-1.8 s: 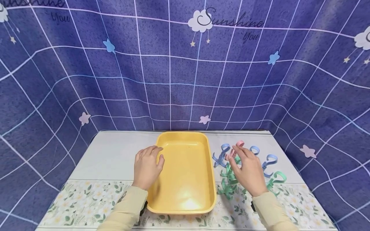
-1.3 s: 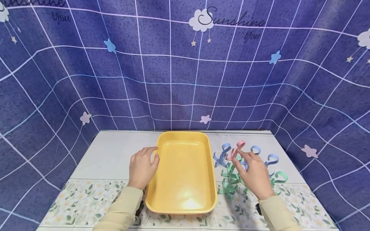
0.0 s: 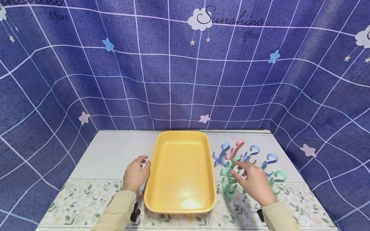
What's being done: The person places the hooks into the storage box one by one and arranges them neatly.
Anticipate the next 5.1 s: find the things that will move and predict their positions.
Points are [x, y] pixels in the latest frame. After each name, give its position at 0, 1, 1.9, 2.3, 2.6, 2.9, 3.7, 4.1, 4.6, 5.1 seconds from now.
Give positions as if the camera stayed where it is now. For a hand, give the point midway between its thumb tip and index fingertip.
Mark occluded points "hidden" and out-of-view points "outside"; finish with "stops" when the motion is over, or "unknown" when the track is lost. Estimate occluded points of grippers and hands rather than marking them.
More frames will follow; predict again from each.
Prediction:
green plastic claw hook: [227, 185] [227, 185] [227, 184] [226, 183] [225, 182] [224, 180] [223, 175] [220, 169] [212, 166] [206, 162]
left hand: [144, 159] [146, 167] [147, 170] stops
right hand: [228, 166] [227, 177] [226, 177] [225, 174] [224, 173] [224, 171] [223, 163] [220, 158] [212, 153] [205, 149]

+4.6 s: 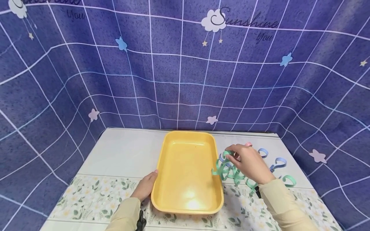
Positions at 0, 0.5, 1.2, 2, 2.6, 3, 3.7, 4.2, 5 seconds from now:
green plastic claw hook: [221, 167] [215, 163] [206, 159] [195, 154] [187, 151] [178, 152] [174, 155] stops
right hand: [222, 155] [214, 150] [204, 146] [192, 141] [183, 138] [174, 140] [171, 144] [171, 146] [173, 143]

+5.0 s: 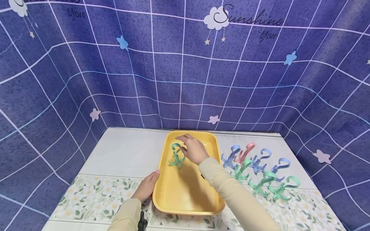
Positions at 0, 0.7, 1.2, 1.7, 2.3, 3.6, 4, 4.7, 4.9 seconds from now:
green plastic claw hook: [241, 173] [241, 173] [241, 173] [241, 173] [241, 173] [241, 173] [250, 173] stops
right hand: [175, 143] [193, 136] [205, 137] [218, 142] [235, 143] [243, 161] [242, 161] stops

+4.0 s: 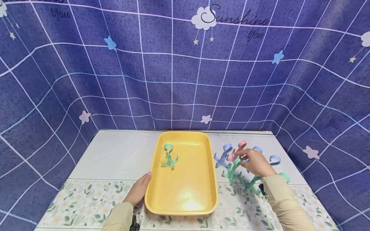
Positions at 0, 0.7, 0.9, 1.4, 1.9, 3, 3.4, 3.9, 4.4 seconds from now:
green plastic claw hook: [232, 171] [232, 171] [231, 170] [232, 168] [231, 164] [215, 156] [208, 155] [202, 154] [194, 155]
right hand: [233, 160] [231, 161] [231, 160] [230, 156] [230, 151] [217, 140] [211, 139] [203, 140] [194, 142]

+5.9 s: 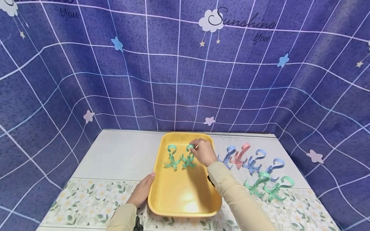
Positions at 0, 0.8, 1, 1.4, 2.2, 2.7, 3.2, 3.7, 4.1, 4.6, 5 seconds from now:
right hand: [186, 148] [188, 146] [188, 146] [189, 146] [191, 146] [194, 144] [202, 144] [214, 143] [224, 142] [238, 144] [246, 149]

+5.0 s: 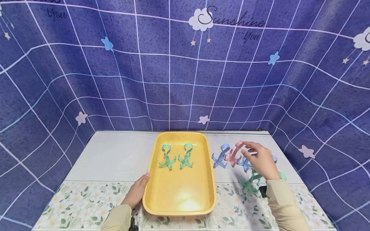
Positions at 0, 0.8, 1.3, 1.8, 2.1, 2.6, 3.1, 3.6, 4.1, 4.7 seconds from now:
green plastic claw hook: [250, 183] [250, 183] [250, 183] [248, 182] [248, 181] [247, 180] [244, 178] [241, 174] [234, 167] [226, 159]
right hand: [239, 146] [248, 156] [247, 166] [250, 169] [251, 170] [248, 169] [246, 168] [243, 164] [238, 156] [231, 146]

